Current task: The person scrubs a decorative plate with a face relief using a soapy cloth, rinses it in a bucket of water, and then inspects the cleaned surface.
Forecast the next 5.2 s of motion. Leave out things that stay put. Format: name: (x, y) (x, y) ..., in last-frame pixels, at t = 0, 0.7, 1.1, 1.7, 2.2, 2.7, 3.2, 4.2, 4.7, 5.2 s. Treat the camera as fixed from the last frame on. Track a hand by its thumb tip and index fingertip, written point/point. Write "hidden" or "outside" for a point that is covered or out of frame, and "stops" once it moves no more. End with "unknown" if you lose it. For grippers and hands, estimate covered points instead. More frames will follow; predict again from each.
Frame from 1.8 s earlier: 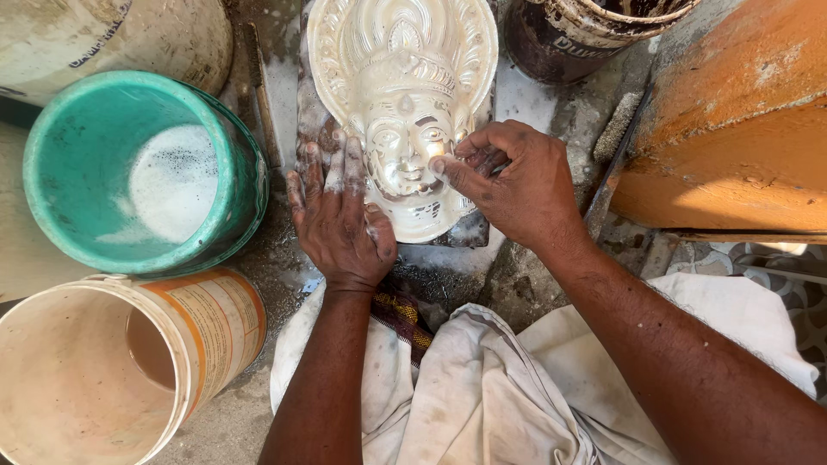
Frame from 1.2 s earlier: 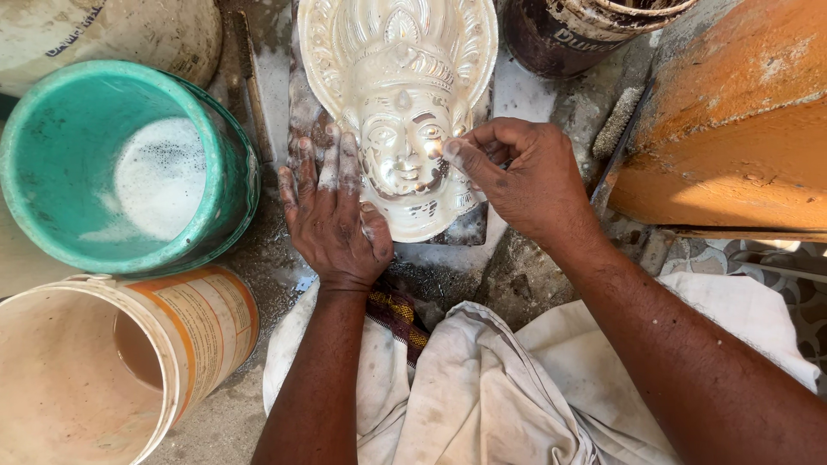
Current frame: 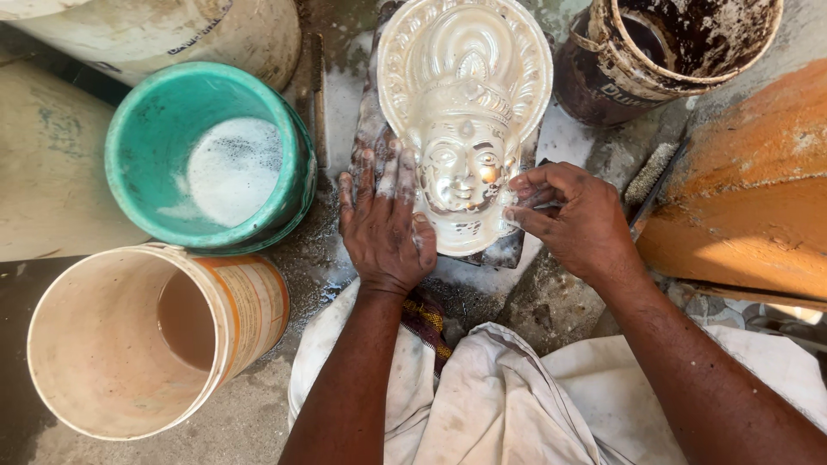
silver face-relief plate: (463, 123) (466, 127) (468, 123) (463, 124) (467, 127) (459, 130) (455, 131) (458, 131) (453, 131) (456, 141)
left hand: (417, 218)/(402, 155) (452, 184)/(404, 150) (442, 227)/(407, 158) (414, 247)/(431, 206) (409, 241)/(424, 205) (456, 279)/(398, 157) (459, 279)/(396, 155) (467, 273)/(407, 157) (462, 270)/(397, 165) (462, 282)/(394, 169)
right hand: (510, 217)/(520, 190) (511, 220)/(521, 191) (511, 221)/(522, 191) (514, 219)/(521, 190) (513, 220)/(521, 194) (524, 212)/(527, 206) (538, 252)/(500, 188) (571, 197)/(575, 178) (659, 159)/(668, 119) (600, 76)/(590, 68)

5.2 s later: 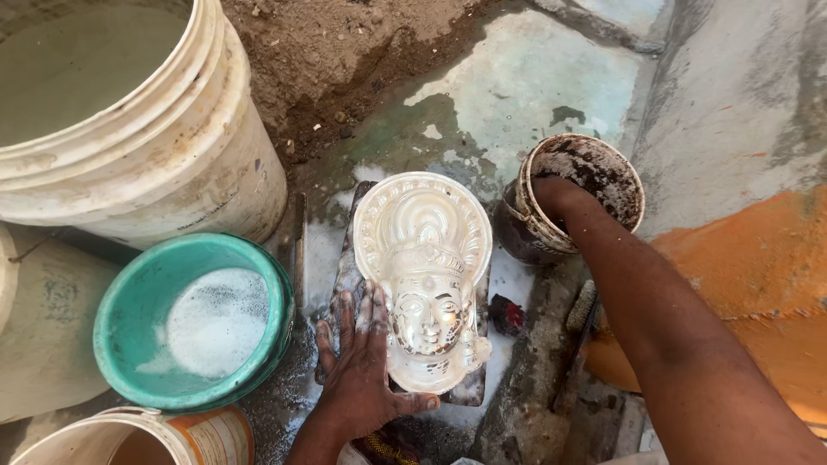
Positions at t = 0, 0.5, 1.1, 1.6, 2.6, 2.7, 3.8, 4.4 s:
left hand: (438, 408)/(370, 300) (446, 401)/(381, 288) (439, 406)/(375, 294) (434, 405)/(372, 294) (418, 392)/(380, 298) (407, 383)/(381, 299) (431, 409)/(377, 298) (439, 365)/(380, 288)
right hand: (531, 210)/(523, 201) (530, 274)/(504, 267) (456, 386)/(436, 336) (457, 385)/(454, 339) (432, 407)/(399, 360) (429, 413)/(394, 368) (468, 357)/(431, 332) (512, 323)/(509, 307)

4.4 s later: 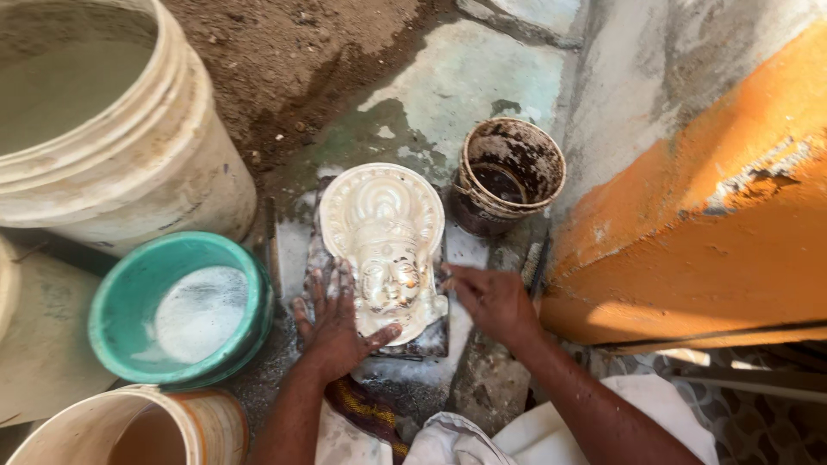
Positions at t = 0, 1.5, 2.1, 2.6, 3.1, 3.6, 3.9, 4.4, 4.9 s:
silver face-relief plate: (384, 251) (378, 256) (388, 249) (388, 249) (388, 249) (388, 249) (374, 254) (373, 169) (338, 185)
long black scrub brush: (534, 271) (516, 297) (557, 273) (575, 258) (558, 276) (521, 276) (517, 278) (518, 284) (524, 279)
left hand: (399, 332)/(342, 273) (359, 297)/(332, 275) (418, 291)/(415, 276) (443, 284)/(436, 276) (520, 309)/(506, 290) (296, 292)/(249, 256) (383, 349)/(396, 303) (322, 137)/(321, 87) (287, 116)/(255, 50)
right hand: (459, 287)/(456, 275) (518, 297)/(528, 271) (546, 290)/(558, 256) (554, 276)/(571, 244) (544, 282)/(561, 251) (512, 290)/(521, 258) (510, 297)/(518, 264) stops

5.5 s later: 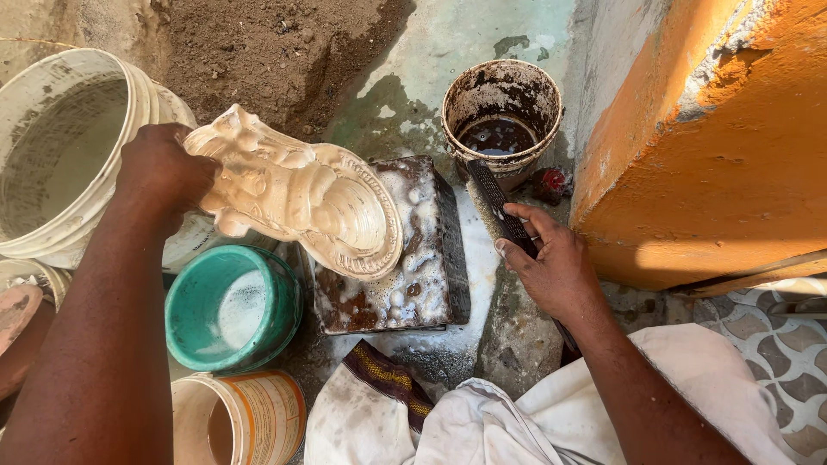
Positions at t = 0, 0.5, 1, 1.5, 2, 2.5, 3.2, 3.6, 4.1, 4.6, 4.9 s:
silver face-relief plate: (297, 194) (302, 209) (297, 233) (288, 230) (281, 217) (338, 228) (359, 252) (380, 248) (399, 245) (404, 246) (409, 249)
long black scrub brush: (509, 225) (476, 265) (476, 265) (491, 268) (487, 268) (476, 315) stops
dark red soapy scrubbing cloth: (550, 185) (550, 185) (550, 185) (550, 185) (550, 185) (550, 185) (551, 207) (552, 222) (405, 260) (407, 262) (397, 268)
left hand: (215, 170)/(182, 136) (228, 183)/(205, 151) (210, 215)/(214, 201) (199, 218)/(186, 205) (196, 197)/(161, 183) (267, 270)/(268, 272) (330, 311)/(268, 303) (342, 256)/(322, 215) (396, 287)/(352, 247) (405, 289)/(369, 243) (407, 289)/(373, 238)
right hand: (502, 246)/(511, 209) (481, 291)/(478, 251) (483, 291)/(481, 254) (505, 290)/(493, 253) (491, 284)/(490, 251) (501, 263)/(510, 229) (558, 186)/(569, 174) (577, 208)/(558, 200) (418, 273)/(403, 241) (428, 261)/(406, 254) (408, 261)/(384, 243)

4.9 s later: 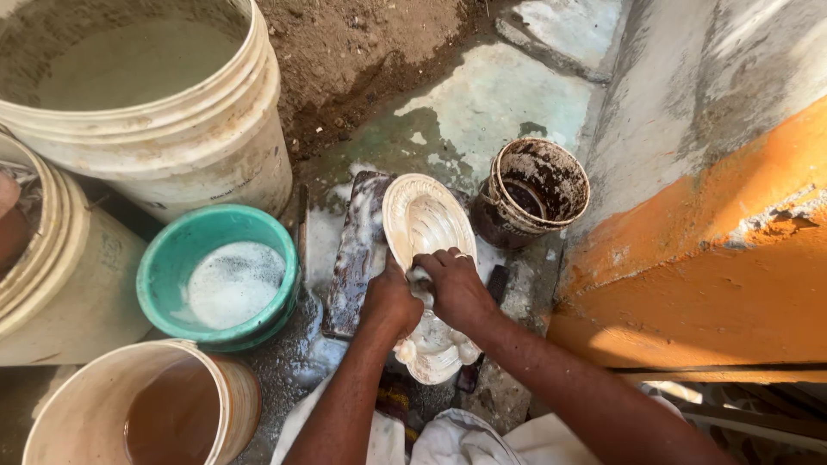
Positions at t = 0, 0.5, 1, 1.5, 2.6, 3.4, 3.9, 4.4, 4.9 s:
left hand: (411, 301)/(390, 240) (415, 306)/(393, 244) (409, 305)/(391, 248) (413, 300)/(393, 246) (413, 302)/(392, 257) (417, 296)/(388, 249) (420, 289)/(395, 248) (424, 290)/(398, 244) (409, 296)/(393, 259)
right hand: (433, 277)/(417, 251) (433, 284)/(422, 267) (439, 284)/(425, 267) (433, 276)/(422, 260) (441, 288)/(428, 275) (442, 281)/(426, 266) (443, 277)/(435, 262) (439, 278)/(433, 257) (421, 271)/(432, 250)

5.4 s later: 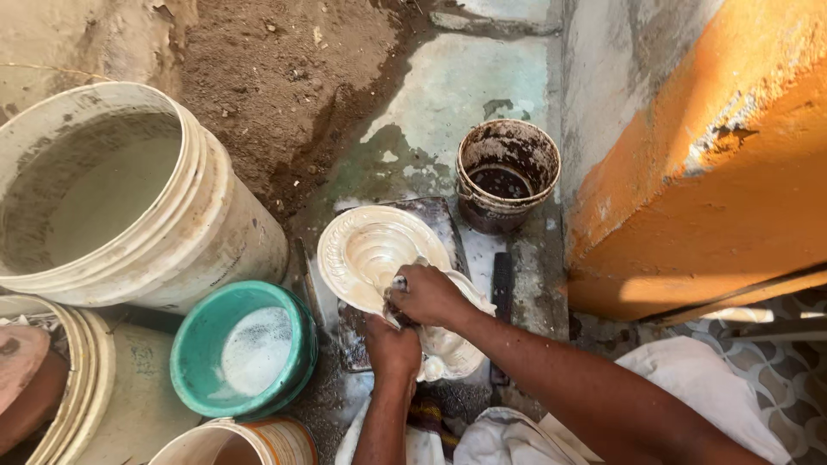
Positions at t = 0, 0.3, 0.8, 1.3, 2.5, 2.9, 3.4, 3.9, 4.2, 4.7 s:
silver face-relief plate: (394, 278) (390, 271) (384, 268) (386, 274) (382, 277) (381, 277) (381, 279) (374, 292) (372, 297) (406, 283)
dark red soapy scrubbing cloth: (395, 294) (386, 291) (381, 288) (379, 296) (376, 289) (378, 291) (378, 294) (477, 294) (484, 276) (531, 248)
left hand: (401, 318)/(382, 292) (400, 322)/(386, 305) (397, 317)/(381, 301) (399, 316)/(376, 299) (399, 319)/(377, 294) (397, 326)/(370, 299) (391, 323)/(358, 305) (376, 321)/(358, 318) (369, 325)/(358, 319) (391, 321)/(372, 311)
right hand: (388, 289)/(402, 280) (385, 281)/(398, 276) (380, 281)/(382, 282) (384, 288)/(388, 281) (377, 269)/(385, 253) (372, 283)/(377, 277) (384, 291)/(386, 278) (468, 287)/(462, 274) (478, 268)/(473, 258) (532, 236)/(529, 228)

